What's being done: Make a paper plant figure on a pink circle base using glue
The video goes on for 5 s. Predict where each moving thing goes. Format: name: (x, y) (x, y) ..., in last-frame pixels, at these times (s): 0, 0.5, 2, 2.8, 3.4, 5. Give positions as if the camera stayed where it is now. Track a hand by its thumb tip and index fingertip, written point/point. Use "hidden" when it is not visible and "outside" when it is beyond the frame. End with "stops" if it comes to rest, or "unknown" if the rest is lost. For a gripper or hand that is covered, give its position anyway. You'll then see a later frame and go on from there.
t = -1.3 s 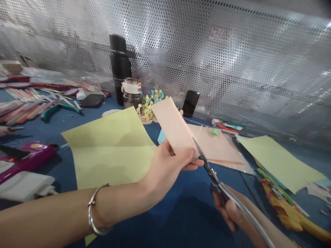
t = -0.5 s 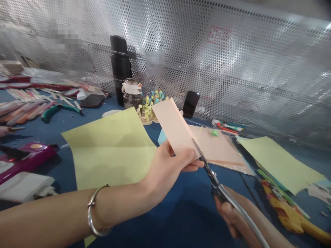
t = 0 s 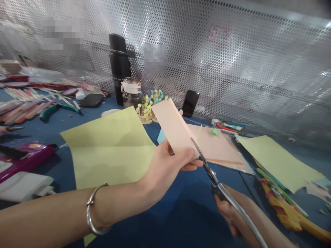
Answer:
wide pink paper rectangle: (174, 129) (176, 129) (180, 133) (187, 145) (187, 144) (191, 151)
left hand: (197, 150)/(195, 148) (186, 136)/(185, 131) (187, 140)/(187, 135) (194, 149)/(196, 145) (195, 150)/(196, 145) (188, 141)/(189, 135)
right hand: (217, 201)/(223, 215) (219, 201)/(224, 216) (221, 199)/(224, 214) (226, 203)/(216, 211) (219, 201)/(221, 215) (222, 203)/(224, 218)

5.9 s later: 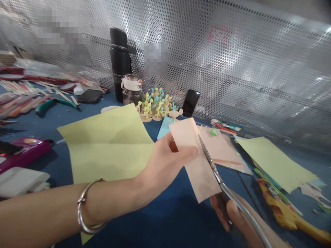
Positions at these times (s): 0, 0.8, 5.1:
wide pink paper rectangle: (195, 161) (195, 161) (199, 178)
left hand: (197, 151)/(200, 141) (197, 151)/(199, 141) (192, 148)/(188, 142)
right hand: (226, 197)/(216, 212) (220, 200)/(224, 224) unknown

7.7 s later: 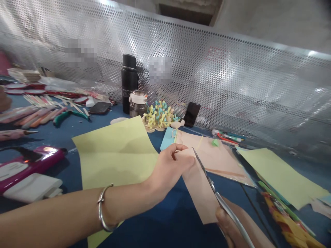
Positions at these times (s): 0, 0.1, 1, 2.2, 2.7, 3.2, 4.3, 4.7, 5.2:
silver scissors: hidden (218, 198) (217, 195) (226, 200) (231, 205) (240, 215) (245, 212) stops
wide pink paper rectangle: (200, 187) (200, 188) (196, 188) (192, 194) (185, 197) (168, 180) (174, 214) (149, 156) (149, 156)
narrow pink paper strip: hidden hidden hidden hidden hidden (188, 177) (197, 188) (197, 193) (198, 182)
left hand: (195, 159)/(189, 154) (194, 160)/(189, 155) (194, 161)/(189, 155) (199, 162)/(193, 155) (197, 168)/(193, 155) (178, 156)/(178, 151) (186, 177)/(185, 169) (173, 145)/(173, 139) (192, 161)/(192, 172)

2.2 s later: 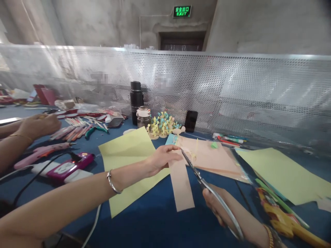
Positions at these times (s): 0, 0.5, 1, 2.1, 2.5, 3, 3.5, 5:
silver scissors: (205, 185) (208, 188) (228, 203) (224, 190) stops
wide pink paper rectangle: (180, 181) (175, 183) (164, 173) (169, 199) (152, 158) stops
narrow pink paper strip: hidden hidden (180, 171) (187, 179) (188, 183) (189, 175) (181, 181) (191, 189)
left hand: (186, 157)/(183, 153) (183, 162)/(183, 154) (171, 154)/(173, 151) (178, 170)/(179, 166) (169, 147)/(170, 143) (183, 159)/(184, 167) (183, 161)/(184, 165) (194, 187)/(191, 193)
right hand: (201, 189)/(209, 206) (204, 186)/(212, 210) (240, 214)/(242, 209) (188, 188)/(186, 200) (194, 187)/(191, 205) (194, 184)/(191, 201) (197, 183)/(195, 192) (197, 147)/(197, 144)

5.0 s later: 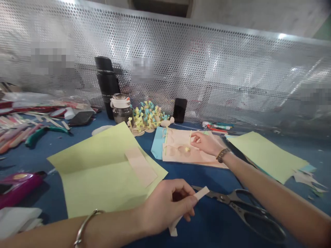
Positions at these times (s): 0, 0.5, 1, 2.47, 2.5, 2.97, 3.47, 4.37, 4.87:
narrow pink paper strip: (194, 199) (168, 177) (170, 180) (200, 179) (199, 179) (197, 180) (206, 189) (164, 174) (162, 185)
pink circle base with yellow stem: (195, 148) (196, 176) (185, 205) (186, 211) (186, 211) (184, 202) (184, 192) stops
yellow hot glue gun: (290, 192) (290, 192) (290, 192) (290, 192) (290, 192) (290, 192) (290, 192) (283, 202) (241, 164)
left hand: (198, 198)/(195, 204) (174, 161)/(175, 165) (181, 167)/(181, 165) (194, 186)/(192, 183) (195, 186)/(192, 182) (192, 180)/(188, 178) (195, 191)/(191, 176) (173, 156)/(173, 158) (178, 162)/(177, 160)
right hand: (190, 140)/(190, 137) (196, 161)/(198, 166) (185, 195)/(187, 200) (199, 178)/(194, 176) (199, 179)/(195, 178) (198, 181)/(201, 184) (208, 176)/(209, 178) (290, 211)/(277, 196) (225, 166)/(221, 173)

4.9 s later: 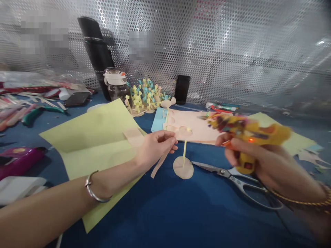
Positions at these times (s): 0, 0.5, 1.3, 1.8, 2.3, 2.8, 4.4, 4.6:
narrow pink paper strip: (161, 161) (155, 170) (154, 173) (155, 173) (155, 173) (154, 174) (157, 167) (157, 166)
yellow hot glue gun: (249, 134) (226, 151) (223, 151) (223, 151) (223, 151) (222, 151) (268, 152) (270, 159)
left hand: (178, 138)/(176, 137) (180, 139)/(179, 141) (182, 141)/(180, 143) (181, 140)/(180, 143) (182, 141)/(180, 143) (181, 140)/(180, 143) (180, 138)/(177, 140) (179, 137)/(176, 140)
right hand: (229, 139)/(223, 147) (207, 157)/(208, 162) (205, 159)/(220, 167) (204, 157)/(217, 166) (204, 158)/(217, 166) (204, 157)/(215, 165) (273, 159)/(276, 144) (273, 166)/(271, 152)

